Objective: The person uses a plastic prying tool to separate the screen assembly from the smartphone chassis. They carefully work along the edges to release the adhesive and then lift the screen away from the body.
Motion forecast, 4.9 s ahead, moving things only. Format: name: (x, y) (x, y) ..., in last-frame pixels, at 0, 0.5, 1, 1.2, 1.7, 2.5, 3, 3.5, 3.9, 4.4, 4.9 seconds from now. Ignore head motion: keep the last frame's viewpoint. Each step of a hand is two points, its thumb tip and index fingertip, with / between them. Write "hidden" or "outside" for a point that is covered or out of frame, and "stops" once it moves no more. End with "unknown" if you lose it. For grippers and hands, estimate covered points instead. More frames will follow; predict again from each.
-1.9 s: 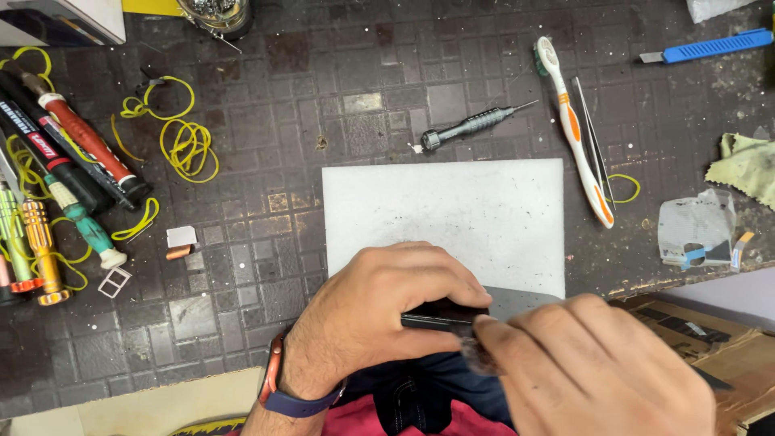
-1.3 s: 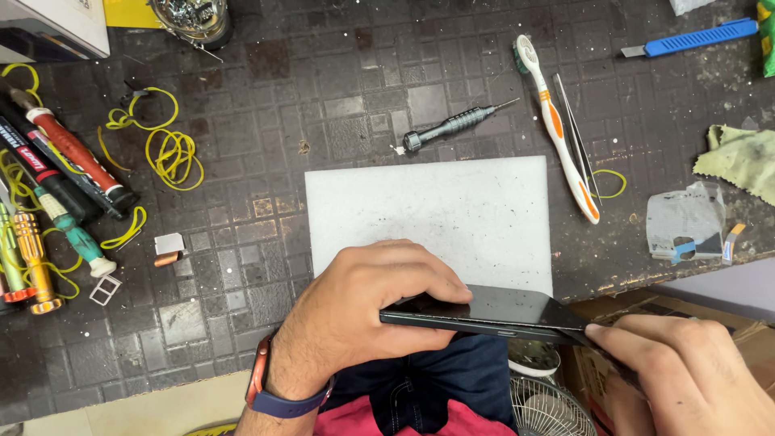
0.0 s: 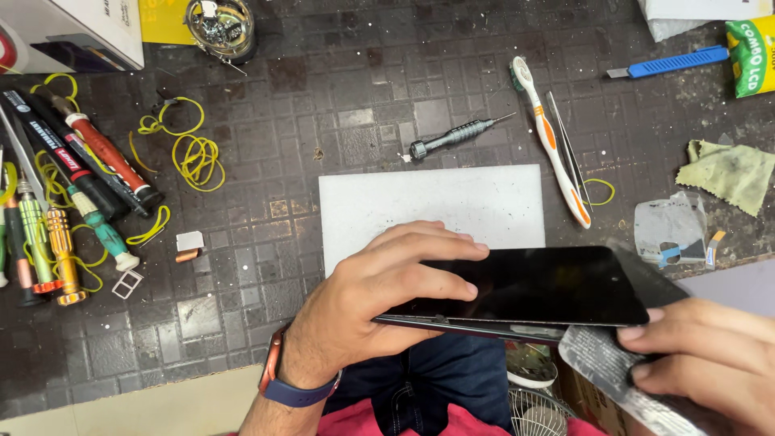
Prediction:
smartphone chassis: (496, 331) (489, 336) (499, 333) (504, 332) (513, 329) (477, 322) (453, 323) (366, 377) (285, 369) (240, 308) (313, 301)
phone screen with yellow backing: (515, 287) (503, 278) (476, 323) (471, 329) (445, 315) (417, 312) (390, 292) (318, 339) (276, 294) (267, 249) (356, 244)
black and orange plastic prying sheet: (630, 351) (665, 268) (632, 288) (646, 286) (675, 310) (516, 233) (501, 254) (505, 241) (581, 244) (422, 305) (462, 330)
left hand: (452, 338)/(464, 292) (466, 351)/(464, 219) (430, 357)/(465, 248) (425, 356)/(460, 258) (417, 341)/(430, 245) (417, 317)/(421, 235) (393, 314)/(428, 227) (373, 340)/(425, 310) (273, 329)/(372, 312) (257, 277)/(334, 260) (334, 256)/(358, 201)
right hand: (617, 391)/(638, 363) (595, 399)/(612, 390) (550, 413)/(544, 422) (565, 421)/(559, 425) (667, 429)/(654, 420) (531, 209)/(542, 192) (528, 221)/(524, 210) (520, 245)/(559, 194) (550, 244)/(549, 228) (471, 337)/(443, 274) (540, 379)/(466, 308)

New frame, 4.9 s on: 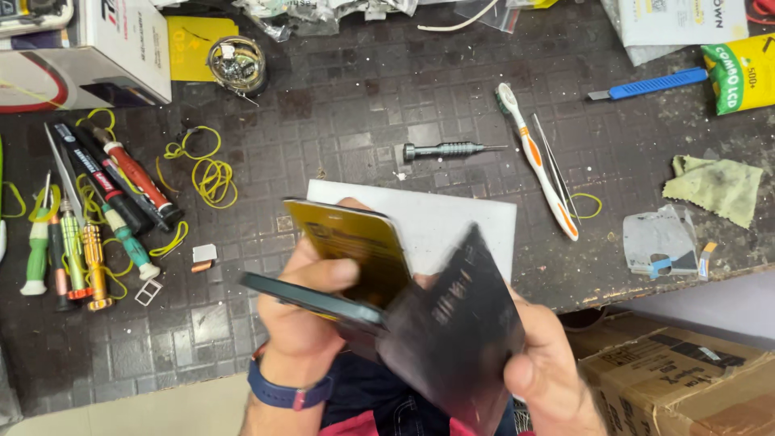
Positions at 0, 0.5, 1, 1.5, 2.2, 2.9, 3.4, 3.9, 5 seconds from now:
smartphone chassis: (317, 303) (432, 250) (457, 219) (387, 239) (376, 249) (361, 237) (361, 231) (370, 234) (367, 242)
phone screen with yellow backing: (357, 252) (389, 185) (495, 165) (411, 216) (415, 237) (402, 221) stops
black and orange plastic prying sheet: (454, 333) (505, 267) (561, 257) (650, 281) (488, 381) (502, 370) (510, 357) (515, 363) (552, 117)
left hand: (337, 261)/(360, 214) (410, 223)/(375, 210) (394, 239)/(423, 197) (428, 251)/(391, 186) (444, 285)/(385, 214) (406, 243)/(367, 192) (405, 236)/(369, 186) (424, 242)/(371, 181) (426, 257)/(368, 196)
right hand: (524, 377)/(459, 314) (528, 330)/(502, 264) (530, 334)/(536, 267) (580, 350)/(604, 265) (479, 395)/(508, 385) (473, 311)/(490, 318) (468, 310)/(488, 309) (470, 307)/(490, 309) (518, 201)/(588, 158)

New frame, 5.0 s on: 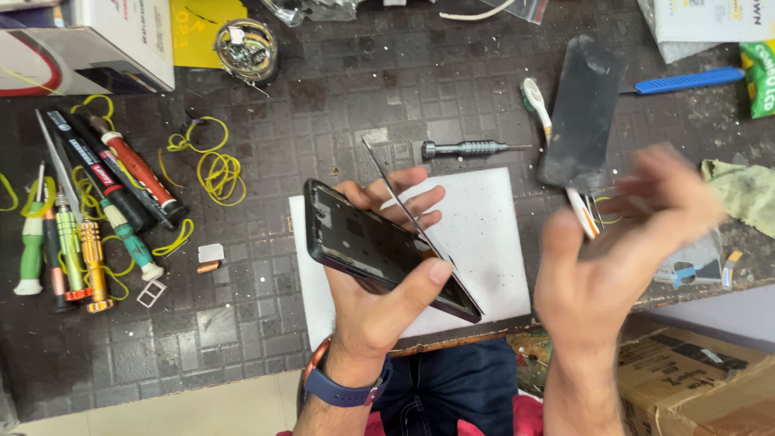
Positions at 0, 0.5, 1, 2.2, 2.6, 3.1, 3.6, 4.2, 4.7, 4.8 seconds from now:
smartphone chassis: (378, 248) (383, 246) (397, 242) (402, 242) (385, 245) (354, 281) (344, 280) (352, 275) stops
phone screen with yellow backing: (415, 224) (426, 225) (440, 219) (441, 229) (429, 235) (381, 245) (376, 244) (380, 242) stops
black and orange plastic prying sheet: (581, 115) (590, 116) (590, 116) (590, 116) (590, 116) (590, 116) (590, 117) (597, 100) (661, 289) (637, 362)
left hand: (442, 267)/(379, 197) (444, 274)/(393, 188) (450, 259)/(404, 165) (460, 270)/(405, 149) (436, 257)/(407, 162) (330, 227)/(376, 163) (310, 214)/(360, 162) (320, 214)/(370, 161) stops
right hand: (545, 208)/(622, 162) (472, 335)/(468, 236) (487, 318)/(475, 228) (487, 329)/(459, 235) (527, 324)/(466, 230) (576, 296)/(558, 244) (550, 191)/(613, 170) (569, 172)/(634, 147) (572, 282)/(595, 274) (563, 306)/(571, 297)

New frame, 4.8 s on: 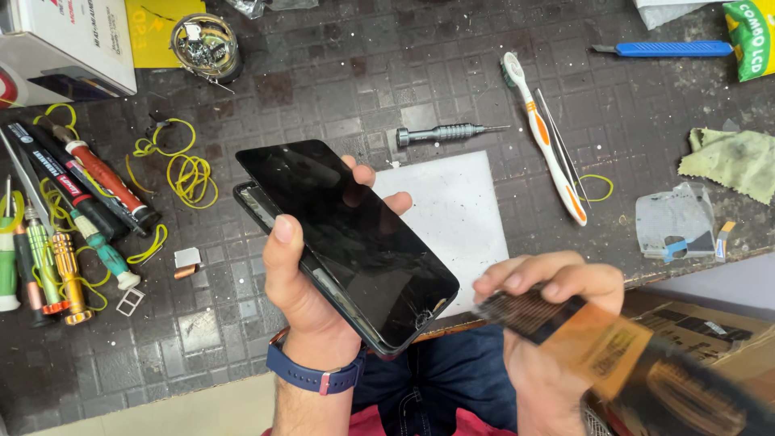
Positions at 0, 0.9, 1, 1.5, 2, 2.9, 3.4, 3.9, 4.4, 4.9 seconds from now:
smartphone chassis: (321, 276) (328, 278) (329, 277) (336, 275) (340, 274) (338, 276) (336, 274) (342, 287) (348, 291) (349, 291)
phone screen with yellow backing: (349, 240) (352, 241) (353, 240) (359, 242) (356, 237) (359, 232) (349, 227) (365, 239) stops
black and orange plastic prying sheet: (618, 357) (564, 364) (566, 364) (566, 357) (563, 348) (558, 180) (563, 206) (569, 208) stops
left hand: (283, 217)/(336, 158) (289, 220)/(343, 160) (288, 221)/(342, 161) (299, 221)/(353, 163) (304, 221)/(354, 162) (301, 219)/(335, 161) (291, 222)/(331, 157) (299, 229)/(351, 163) (306, 233)/(360, 165) (301, 238)/(355, 167)
right hand: (544, 297)/(554, 286) (520, 331)/(532, 294) (536, 327)/(533, 292) (512, 316)/(489, 300) (490, 305)/(479, 314) (590, 229)/(535, 239) (534, 286)/(563, 223) (480, 312)/(476, 293) (470, 323)/(475, 308) (481, 321)/(479, 322)

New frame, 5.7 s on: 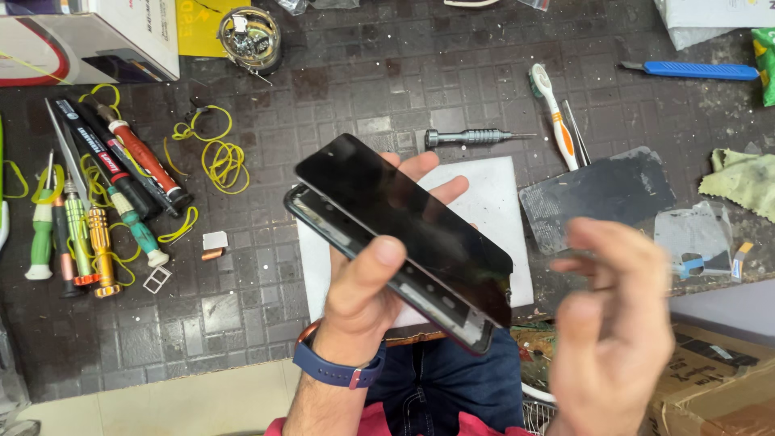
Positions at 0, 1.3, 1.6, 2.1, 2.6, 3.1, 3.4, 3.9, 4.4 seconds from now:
smartphone chassis: (406, 279) (422, 250) (425, 250) (412, 248) (404, 244) (405, 243) (403, 245) (391, 250) (386, 241)
phone screen with yellow backing: (409, 225) (519, 207) (555, 204) (651, 211) (631, 218) (605, 223) (598, 179) (580, 166) (586, 173)
left hand: (388, 250)/(395, 157) (468, 282)/(432, 149) (472, 284)/(434, 148) (448, 272)/(423, 151) (413, 254)/(404, 143) (411, 249)/(405, 143) (385, 230)/(407, 141) (339, 210)/(406, 143) (330, 208)/(358, 143)
right hand: (561, 276)/(583, 217) (581, 302)/(522, 232) (601, 292)/(549, 221) (641, 309)/(599, 215) (637, 324)/(584, 226) (655, 295)/(574, 227) (615, 241)/(573, 181) (591, 220)/(567, 173) (584, 234)/(572, 196)

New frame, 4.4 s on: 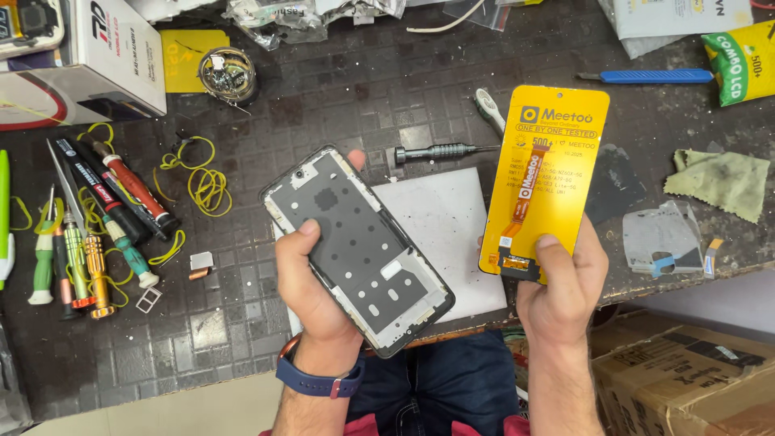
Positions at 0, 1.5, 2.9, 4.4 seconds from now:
smartphone chassis: (358, 251) (398, 296) stops
phone screen with yellow backing: (545, 182) (538, 203) (451, 216) (493, 186)
left hand: (308, 224)/(334, 165) (456, 300)/(457, 222) (445, 191)/(463, 175) (458, 207)/(402, 169)
right hand: (548, 238)/(535, 203) (540, 265)/(547, 200) (451, 295)/(488, 292) (502, 284)/(567, 243)

